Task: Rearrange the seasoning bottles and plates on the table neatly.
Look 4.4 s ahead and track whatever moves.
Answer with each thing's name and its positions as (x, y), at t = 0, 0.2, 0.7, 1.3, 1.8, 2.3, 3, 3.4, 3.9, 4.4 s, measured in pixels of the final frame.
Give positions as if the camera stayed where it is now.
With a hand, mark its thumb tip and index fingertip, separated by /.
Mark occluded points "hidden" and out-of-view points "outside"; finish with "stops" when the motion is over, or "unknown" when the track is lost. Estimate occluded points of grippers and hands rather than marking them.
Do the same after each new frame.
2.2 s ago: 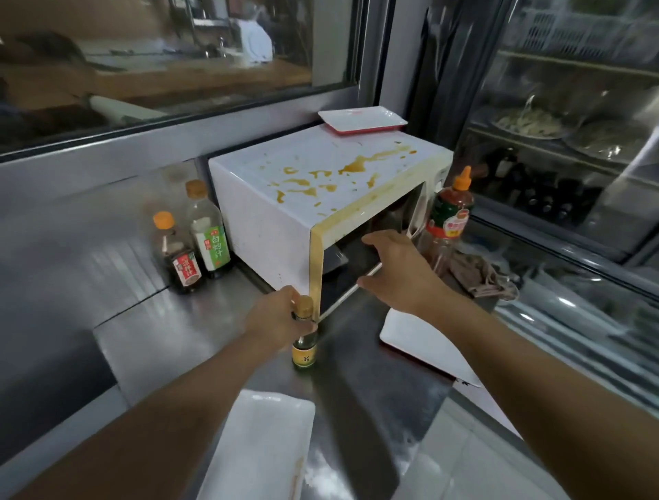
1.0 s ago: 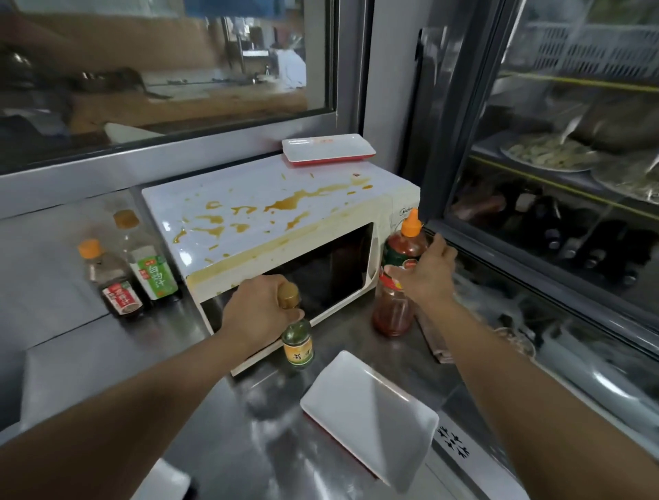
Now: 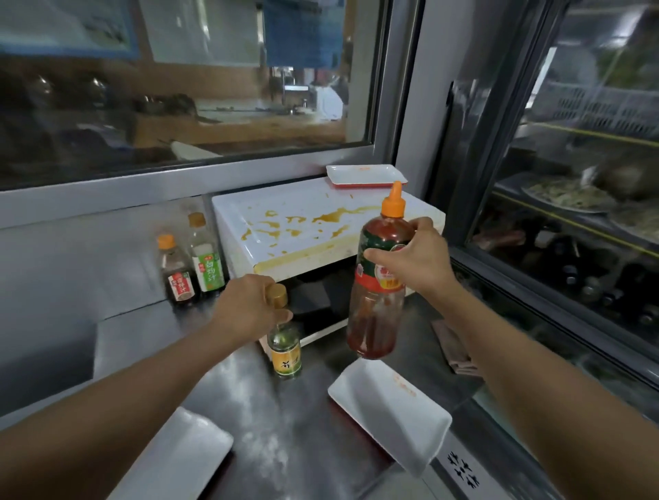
small green bottle with yellow label: (283, 339) (245, 343) (89, 352) (12, 347) (43, 334) (73, 323) (105, 298) stops
large red sauce bottle with orange nozzle: (380, 278) (336, 285) (169, 281) (111, 267) (123, 269) (128, 270) stops
left hand: (290, 312)/(272, 309) (249, 315)/(235, 309) (85, 321)/(54, 318) (10, 317)/outside (37, 311)/(25, 307) (69, 300)/(58, 296) (102, 279)/(95, 272) (103, 279)/(93, 272) (94, 313)/(84, 294) (109, 372)/(111, 344)
right hand: (364, 251)/(401, 226) (318, 256)/(356, 224) (143, 251)/(192, 218) (81, 249)/(127, 225) (97, 257)/(135, 234) (103, 260)/(140, 226) (133, 276)/(154, 249) (134, 285)/(155, 252) (143, 316)/(158, 279) (145, 363)/(169, 315)

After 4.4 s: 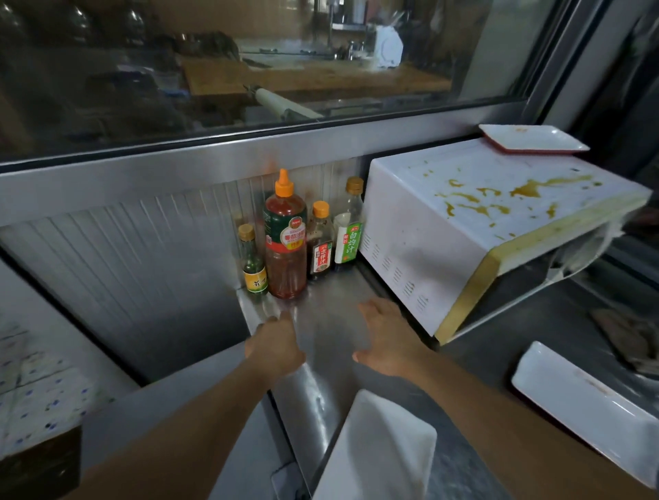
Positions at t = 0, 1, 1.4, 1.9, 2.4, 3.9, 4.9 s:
white rectangular plate with red underside: (589, 410) (589, 410) (589, 410) (589, 410) (583, 417) (387, 479) (420, 497)
left hand: (300, 353)/(288, 321) (492, 407)/(449, 364) (554, 394)/(517, 355) (534, 385)/(502, 359) (513, 404)/(497, 389) outside (461, 318)/(426, 265)
right hand: (349, 349)/(357, 295) (553, 381)/(538, 326) (636, 394)/(627, 342) outside/(653, 403) (639, 424)/(634, 409) (377, 388)/(364, 385) (540, 285)/(510, 228)

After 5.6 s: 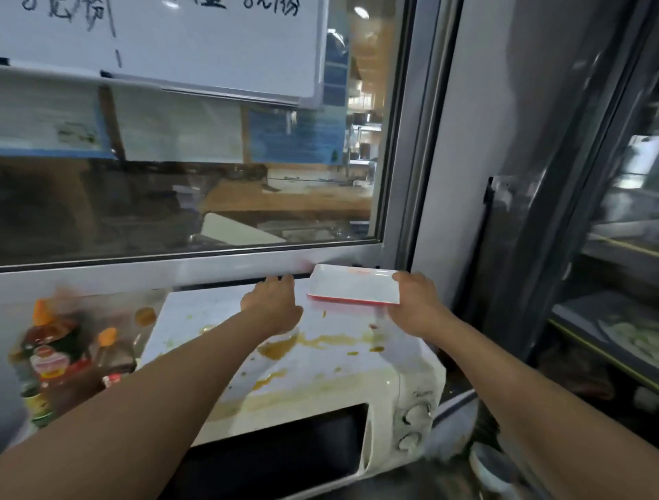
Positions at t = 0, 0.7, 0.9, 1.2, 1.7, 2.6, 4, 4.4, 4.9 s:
white rectangular plate with red underside: (354, 285) (352, 289) (345, 283) (297, 280) (83, 366) outside outside (21, 491) (48, 467)
left hand: (298, 303)/(289, 282) (306, 286)/(307, 289) (296, 289)/(298, 286) (242, 298)/(237, 287) outside outside outside outside outside
right hand: (389, 304)/(392, 284) (401, 294)/(400, 283) (394, 290)/(393, 274) (354, 285)/(353, 274) (173, 357)/(175, 338) outside outside (91, 472)/(106, 457) (104, 458)/(119, 444)

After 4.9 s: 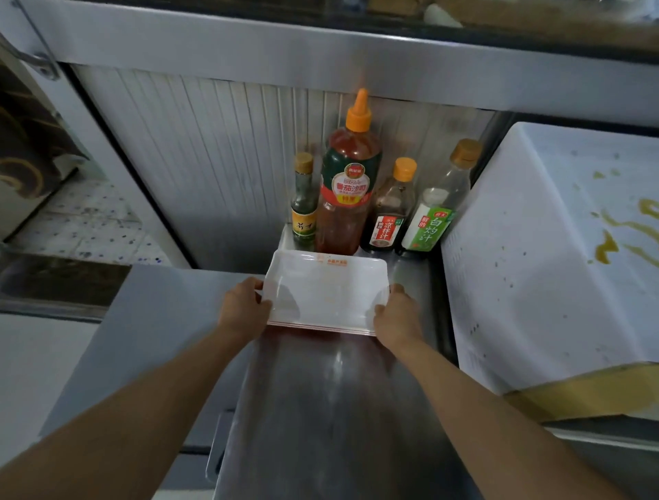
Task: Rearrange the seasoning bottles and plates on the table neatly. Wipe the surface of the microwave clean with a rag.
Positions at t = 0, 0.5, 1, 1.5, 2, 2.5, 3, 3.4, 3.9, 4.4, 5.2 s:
left hand: (266, 299)/(264, 286) (271, 301)/(267, 282) (277, 321)/(268, 288) (346, 404)/(327, 327) outside outside outside outside outside outside unknown
right hand: (380, 304)/(388, 293) (377, 307)/(388, 291) (367, 350)/(385, 295) (453, 457)/(451, 373) outside outside outside outside outside outside unknown

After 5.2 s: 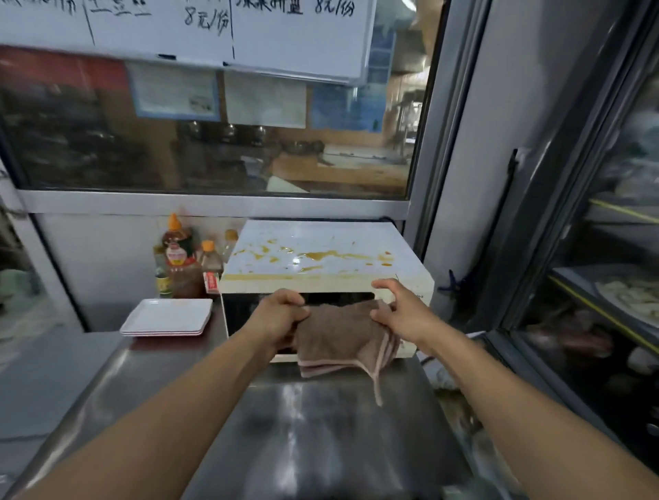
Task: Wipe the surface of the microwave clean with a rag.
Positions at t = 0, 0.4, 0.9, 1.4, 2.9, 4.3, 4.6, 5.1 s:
brown rag: (342, 336) (363, 322) (397, 264) (387, 274) (277, 281) (264, 242) (282, 239) (288, 249)
left hand: (306, 312)/(307, 308) (333, 318)/(342, 280) (375, 256)/(377, 233) (321, 246)/(322, 250) (224, 260)/(235, 248) (241, 245)/(237, 230) (244, 246)/(248, 236) (246, 244)/(249, 236)
right hand: (369, 310)/(367, 283) (397, 314)/(384, 295) (413, 248)/(407, 233) (377, 258)/(377, 245) (256, 273)/(251, 257) (249, 230)/(245, 222) (269, 227)/(267, 218) (272, 239)/(274, 226)

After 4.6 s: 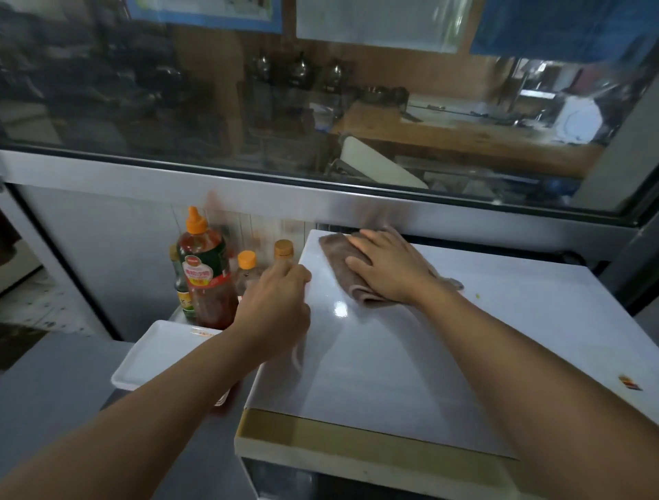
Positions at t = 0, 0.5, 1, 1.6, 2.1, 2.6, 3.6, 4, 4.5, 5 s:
brown rag: (366, 268) (380, 297) (553, 310) (566, 290) (641, 400) (560, 439) (452, 417) (505, 413) (603, 469) outside
left hand: (300, 297)/(310, 273) (304, 295)/(311, 274) (417, 295)/(423, 281) (480, 301)/(488, 279) (473, 366)/(469, 338) (372, 384)/(371, 351) (401, 398)/(389, 364) (445, 370)/(431, 356) (517, 422)/(532, 431) (648, 363)/(620, 333)
right hand: (348, 255)/(346, 233) (355, 289)/(359, 256) (530, 294)/(533, 269) (560, 274)/(569, 255) (635, 381)/(632, 336) (547, 423)/(526, 353) (509, 386)/(514, 380) (585, 369)/(555, 321) outside outside

